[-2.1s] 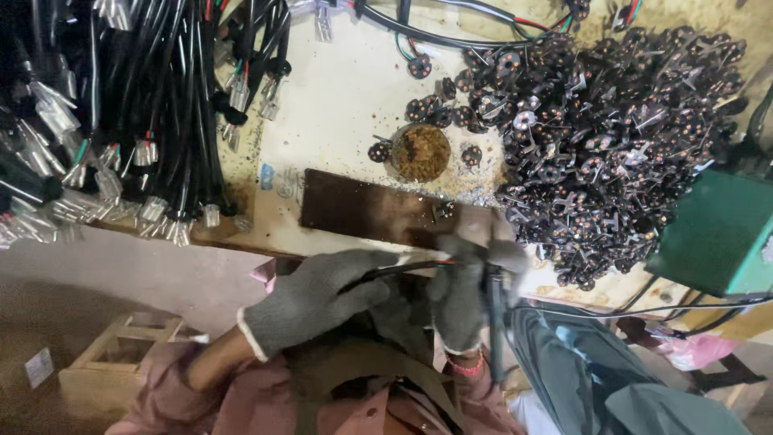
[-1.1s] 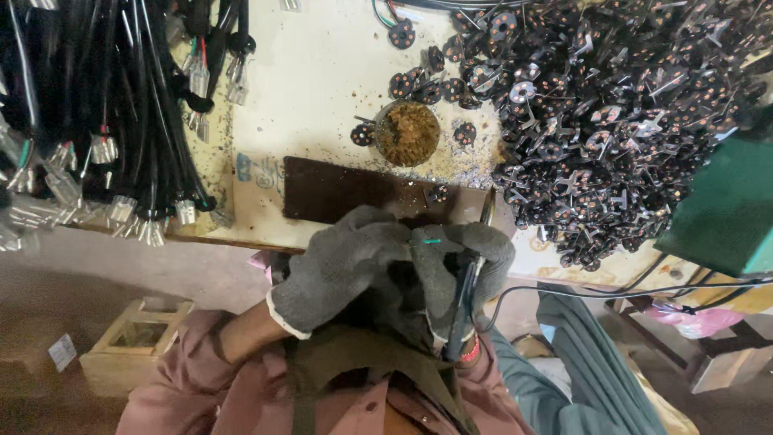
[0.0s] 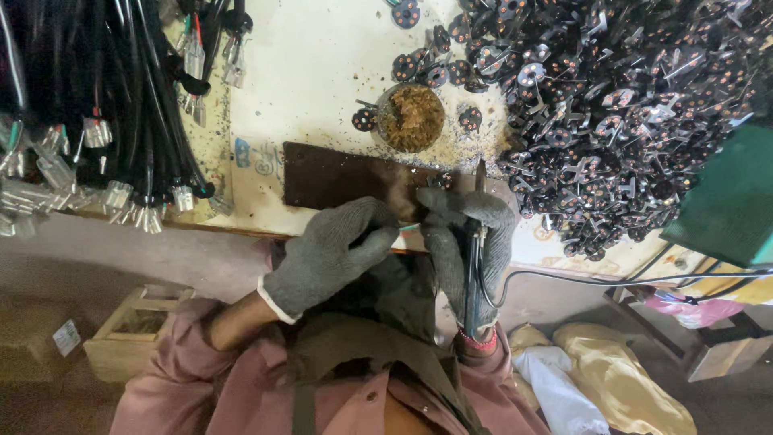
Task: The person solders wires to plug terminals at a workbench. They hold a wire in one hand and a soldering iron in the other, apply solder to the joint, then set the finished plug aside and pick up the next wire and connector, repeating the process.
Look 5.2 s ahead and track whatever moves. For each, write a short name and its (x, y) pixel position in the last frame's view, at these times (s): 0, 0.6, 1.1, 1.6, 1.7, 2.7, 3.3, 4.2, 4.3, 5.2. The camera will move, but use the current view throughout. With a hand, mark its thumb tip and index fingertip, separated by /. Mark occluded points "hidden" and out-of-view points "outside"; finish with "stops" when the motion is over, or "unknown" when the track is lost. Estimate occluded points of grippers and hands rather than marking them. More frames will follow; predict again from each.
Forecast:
soldering iron with blue handle: (473, 260) (470, 264) (459, 243) (455, 253) (437, 246) (435, 273) (438, 272) stops
black cable with coloured wires: (368, 232) (370, 239) (361, 151) (334, 184) (343, 208) (328, 224) stops
round black terminal disc: (442, 181) (442, 181) (432, 188) (420, 194) (405, 192) stops
left hand: (388, 234)/(386, 225) (404, 237)/(399, 230) (391, 143)/(377, 131) (364, 178)/(357, 173) (377, 206)/(366, 197) (397, 207)/(388, 203) (399, 211)/(392, 202) (400, 220)/(392, 202) (398, 213)/(390, 201) (397, 216)/(386, 207)
right hand: (431, 238)/(470, 203) (432, 226)/(476, 216) (422, 201)/(458, 199) (424, 203)/(432, 198) (400, 208)/(433, 203) (415, 248)/(427, 242) (419, 252)/(426, 241) (436, 247)/(438, 232) (422, 255)/(430, 240) (420, 251)/(430, 241)

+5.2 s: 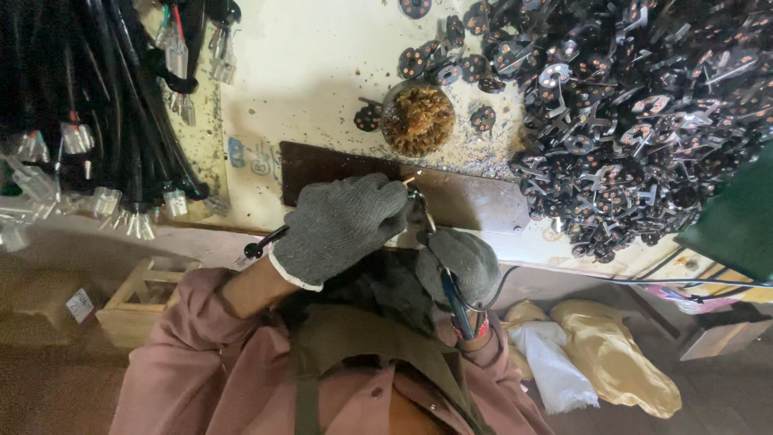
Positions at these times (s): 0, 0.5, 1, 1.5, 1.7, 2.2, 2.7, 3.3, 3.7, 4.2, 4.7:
soldering iron with blue handle: (444, 272) (449, 271) (476, 274) (483, 271) (469, 267) (434, 275) (461, 273) (464, 262) (472, 247) (476, 243) (480, 252)
black cable with coloured wires: (332, 217) (331, 218) (330, 217) (328, 220) (330, 222) (331, 224) (352, 232) (350, 228) (355, 225) (358, 223) (323, 145)
round black terminal disc: (411, 188) (412, 189) (411, 188) (406, 193) (407, 196) (406, 199) (412, 177) (406, 170) (407, 170) (414, 171) (355, 67)
left hand: (401, 213)/(390, 204) (399, 206)/(393, 197) (401, 200)/(390, 201) (397, 215)/(387, 207) (396, 213)/(386, 209) (400, 213)/(385, 213) (385, 236)/(393, 197) (385, 217)/(383, 209) (391, 217)/(391, 203) (400, 220)/(401, 208) (375, 128)/(361, 126)
right hand: (423, 246)/(434, 236) (428, 245)/(439, 236) (449, 254)/(462, 235) (462, 259)/(467, 239) (439, 246)/(450, 230) (402, 249)/(416, 242) (410, 235)/(431, 229) (416, 234)/(459, 214) (430, 223)/(466, 203) (424, 218)/(468, 199) (441, 211)/(479, 214)

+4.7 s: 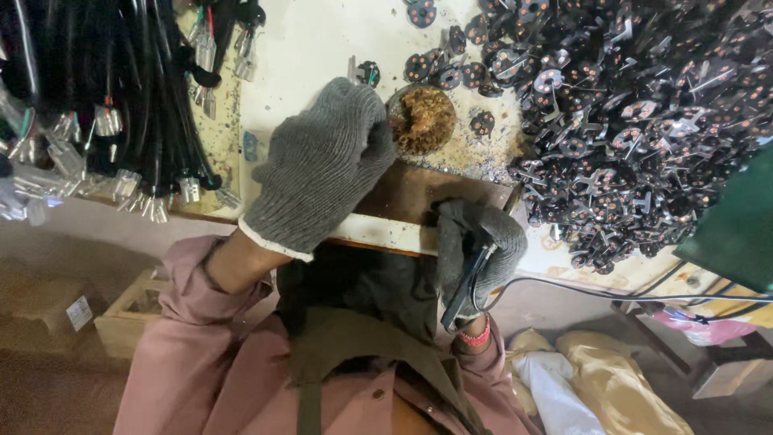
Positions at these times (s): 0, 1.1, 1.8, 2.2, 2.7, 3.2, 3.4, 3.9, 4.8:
soldering iron with blue handle: (481, 260) (447, 262) (447, 254) (459, 285) (438, 280) (441, 279) (449, 279) (440, 280) (443, 277)
black cable with coloured wires: (332, 145) (346, 225) (337, 224) stops
round black terminal disc: (366, 74) (407, 201) stops
left hand: (382, 131)/(368, 128) (394, 214)/(394, 199) (403, 218)/(398, 203) (399, 224)/(391, 205) (403, 222)/(397, 211) (407, 217)/(398, 206) (409, 217)/(398, 208) (406, 213)/(397, 209) (403, 219)/(392, 213)
right hand: (444, 219)/(480, 221) (405, 230)/(437, 216) (409, 217)/(432, 195) (434, 254)/(441, 239) (420, 248)/(433, 248) (420, 261)/(434, 250) (430, 258)/(442, 242) (425, 255)/(434, 252) (429, 254)/(433, 239)

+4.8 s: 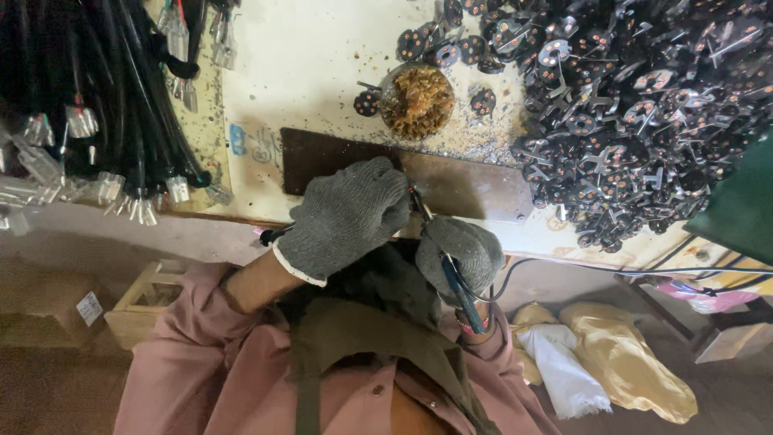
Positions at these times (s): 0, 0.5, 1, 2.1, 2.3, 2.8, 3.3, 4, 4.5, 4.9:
soldering iron with blue handle: (446, 261) (444, 265) (477, 264) (442, 242) (487, 251) (472, 239) (466, 241) (473, 248) (493, 289) (447, 227)
black cable with coloured wires: (336, 215) (337, 217) (337, 215) (320, 207) (319, 209) (344, 202) (362, 202) (338, 200) (347, 208) (357, 214)
round black terminal disc: (409, 187) (410, 191) (412, 186) (388, 175) (388, 174) (386, 167) (410, 174) (414, 177) (416, 179) hidden
round black terminal disc: hidden hidden hidden (464, 187) (456, 189) (430, 200) (441, 183) (456, 158) stops
left hand: (403, 205)/(391, 199) (406, 209)/(394, 197) (408, 207)/(398, 191) (384, 184)/(370, 187) (381, 185)/(371, 186) (384, 201)/(372, 158) (408, 245)/(417, 208) (414, 205)/(420, 185) (405, 193)/(413, 159) (407, 199)/(415, 167)
right hand: (431, 239)/(434, 223) (425, 245)/(438, 232) (452, 246)/(449, 239) (452, 217)/(448, 191) (457, 211)/(484, 197) (448, 200)/(469, 187) (433, 218)/(458, 189) (444, 209)/(477, 208) (473, 237)/(487, 225) (440, 197)/(450, 189)

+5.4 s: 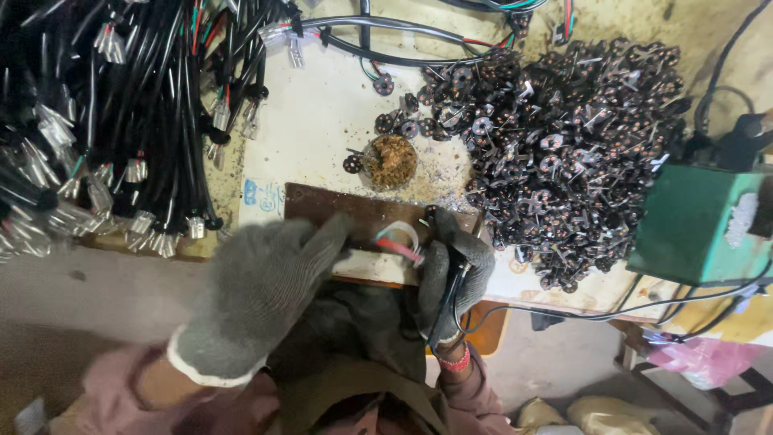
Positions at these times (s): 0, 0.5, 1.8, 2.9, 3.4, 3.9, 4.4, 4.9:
soldering iron with blue handle: (457, 280) (442, 284) (506, 316) (448, 293) (431, 299) (441, 300) (455, 287) (449, 277)
black cable with coloured wires: hidden hidden (402, 288) (351, 273) (340, 267) (348, 275) (323, 229) (321, 228)
left hand: (321, 260)/(335, 224) (262, 183)/(208, 138) (371, 300)/(379, 297) (378, 274)/(376, 258) (371, 270)/(374, 258) (381, 277)/(381, 270) (360, 216)/(352, 211) (354, 218)/(343, 213)
right hand: (437, 246)/(452, 237) (425, 247)/(437, 235) (449, 271)/(458, 254) (400, 272)/(441, 251) (400, 274)/(430, 257) (405, 271)/(437, 253) (435, 248)/(463, 228) (421, 235)/(445, 230)

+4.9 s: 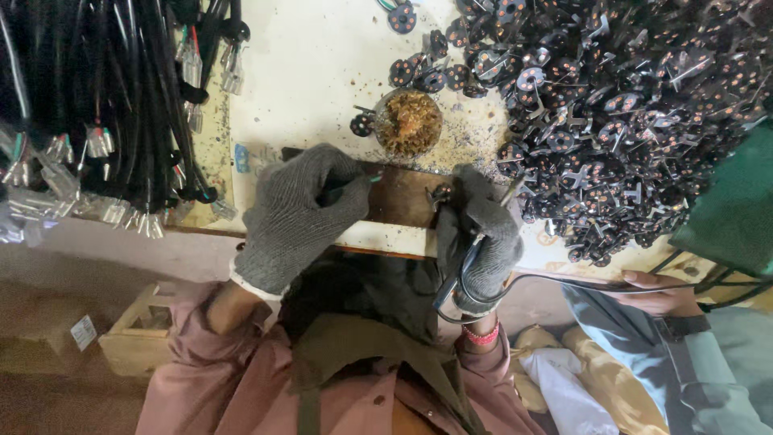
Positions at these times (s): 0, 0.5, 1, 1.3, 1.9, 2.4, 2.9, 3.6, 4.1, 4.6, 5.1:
soldering iron with blue handle: (471, 254) (462, 285) (441, 275) (442, 277) (444, 274) (448, 277) (447, 277) (447, 277) (470, 274) (486, 299) (417, 270)
round black terminal disc: (442, 193) (406, 196) (406, 195) (406, 195) (410, 195) (408, 196) (409, 198) (408, 198) (408, 197) (398, 196) (399, 195)
black cable with coloured wires: (326, 196) (317, 226) (319, 223) (318, 223) (317, 220) (317, 221) (316, 221) (317, 220) (316, 220) (309, 222) (318, 229)
left hand: (365, 184)/(352, 178) (397, 219)/(392, 208) (400, 214)/(390, 208) (402, 216)/(392, 213) (403, 209)/(393, 209) (402, 209)/(390, 212) (403, 211)/(394, 213) (404, 218)/(394, 217) (402, 210)/(391, 211) (394, 210)/(385, 207) (397, 215)/(386, 205)
right hand: (442, 203)/(471, 201) (434, 256)/(448, 241) (416, 259)/(428, 241) (418, 257)/(429, 241) (426, 261)/(434, 246) (426, 258)/(437, 245) (434, 254)/(433, 241) (422, 257)/(435, 243) (442, 263)/(462, 241) (440, 259)/(467, 248) (391, 252)/(404, 236)

